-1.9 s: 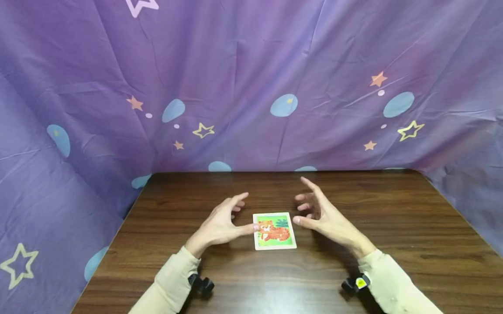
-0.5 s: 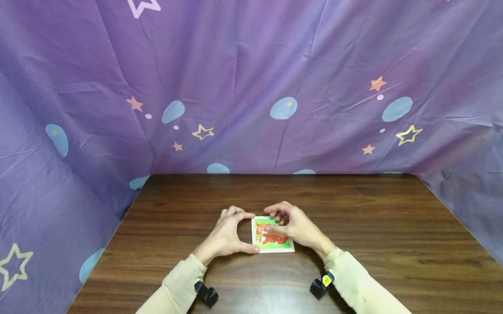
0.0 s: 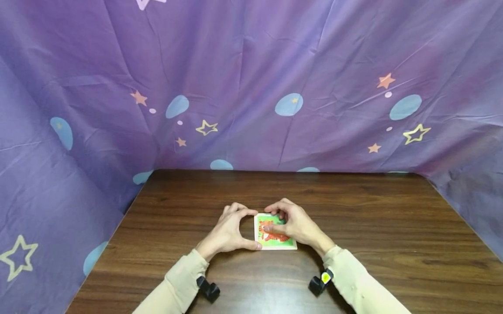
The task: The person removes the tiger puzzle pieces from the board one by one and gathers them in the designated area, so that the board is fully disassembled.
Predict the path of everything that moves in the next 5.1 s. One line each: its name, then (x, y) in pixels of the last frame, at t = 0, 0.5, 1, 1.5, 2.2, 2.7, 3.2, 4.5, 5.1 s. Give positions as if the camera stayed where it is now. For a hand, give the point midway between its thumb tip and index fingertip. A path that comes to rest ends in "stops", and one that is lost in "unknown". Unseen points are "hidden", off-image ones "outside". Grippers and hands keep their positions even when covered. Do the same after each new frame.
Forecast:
green corner puzzle piece with orange tiger ear: (263, 221) (263, 221) (263, 220) (263, 220) (263, 219) (266, 217) (282, 200) (345, 213) (345, 219)
right hand: (272, 219) (272, 221) (272, 222) (273, 221) (273, 219) (274, 217) (292, 199) (352, 212) (352, 216)

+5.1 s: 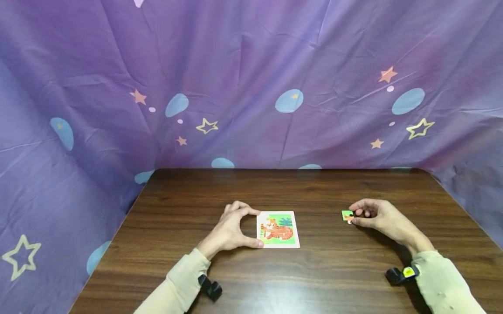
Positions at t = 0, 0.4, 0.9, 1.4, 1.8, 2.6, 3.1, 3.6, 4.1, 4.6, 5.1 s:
right hand: (355, 213) (354, 213) (355, 213) (357, 202) (362, 175) (302, 179) (280, 200) (274, 217) (275, 225) stops

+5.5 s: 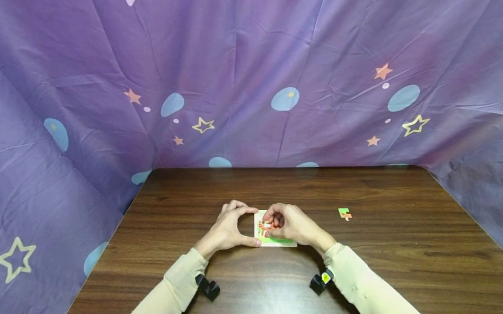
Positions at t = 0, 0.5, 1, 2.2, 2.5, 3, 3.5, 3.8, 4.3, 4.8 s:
orange and white tiger face puzzle piece: (265, 225) (265, 225) (265, 223) (314, 178) (344, 174) (375, 185) (376, 208) (369, 221) (355, 228) (351, 231)
right hand: (273, 226) (273, 226) (273, 224) (321, 180) (351, 177) (381, 186) (383, 208) (376, 219) (362, 226) (357, 228)

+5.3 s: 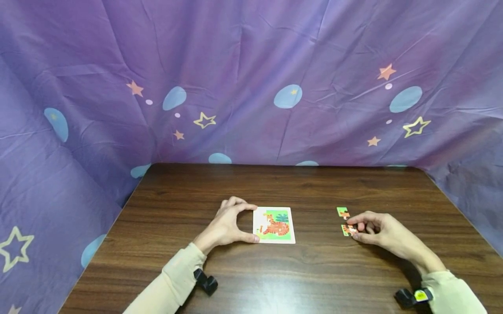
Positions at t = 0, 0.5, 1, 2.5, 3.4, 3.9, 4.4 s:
right hand: (354, 227) (357, 219) (346, 191) (278, 215) (273, 233) stops

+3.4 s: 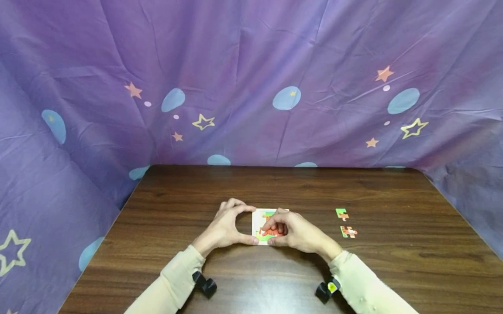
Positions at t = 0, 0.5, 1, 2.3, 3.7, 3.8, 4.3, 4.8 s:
green corner puzzle piece with tiger paws: (263, 236) (262, 237) (262, 235) (261, 234) (301, 190) (311, 187) (352, 191) (359, 211)
right hand: (273, 235) (274, 235) (272, 235) (271, 235) (311, 191) (320, 188) (359, 192) (368, 211)

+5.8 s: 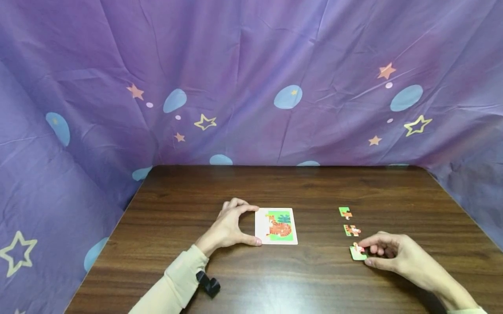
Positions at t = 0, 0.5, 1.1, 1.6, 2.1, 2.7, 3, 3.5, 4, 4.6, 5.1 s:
right hand: (366, 250) (366, 248) (366, 248) (366, 247) (371, 236) (352, 197) (335, 181) (302, 171) (280, 191) (274, 207) (275, 212)

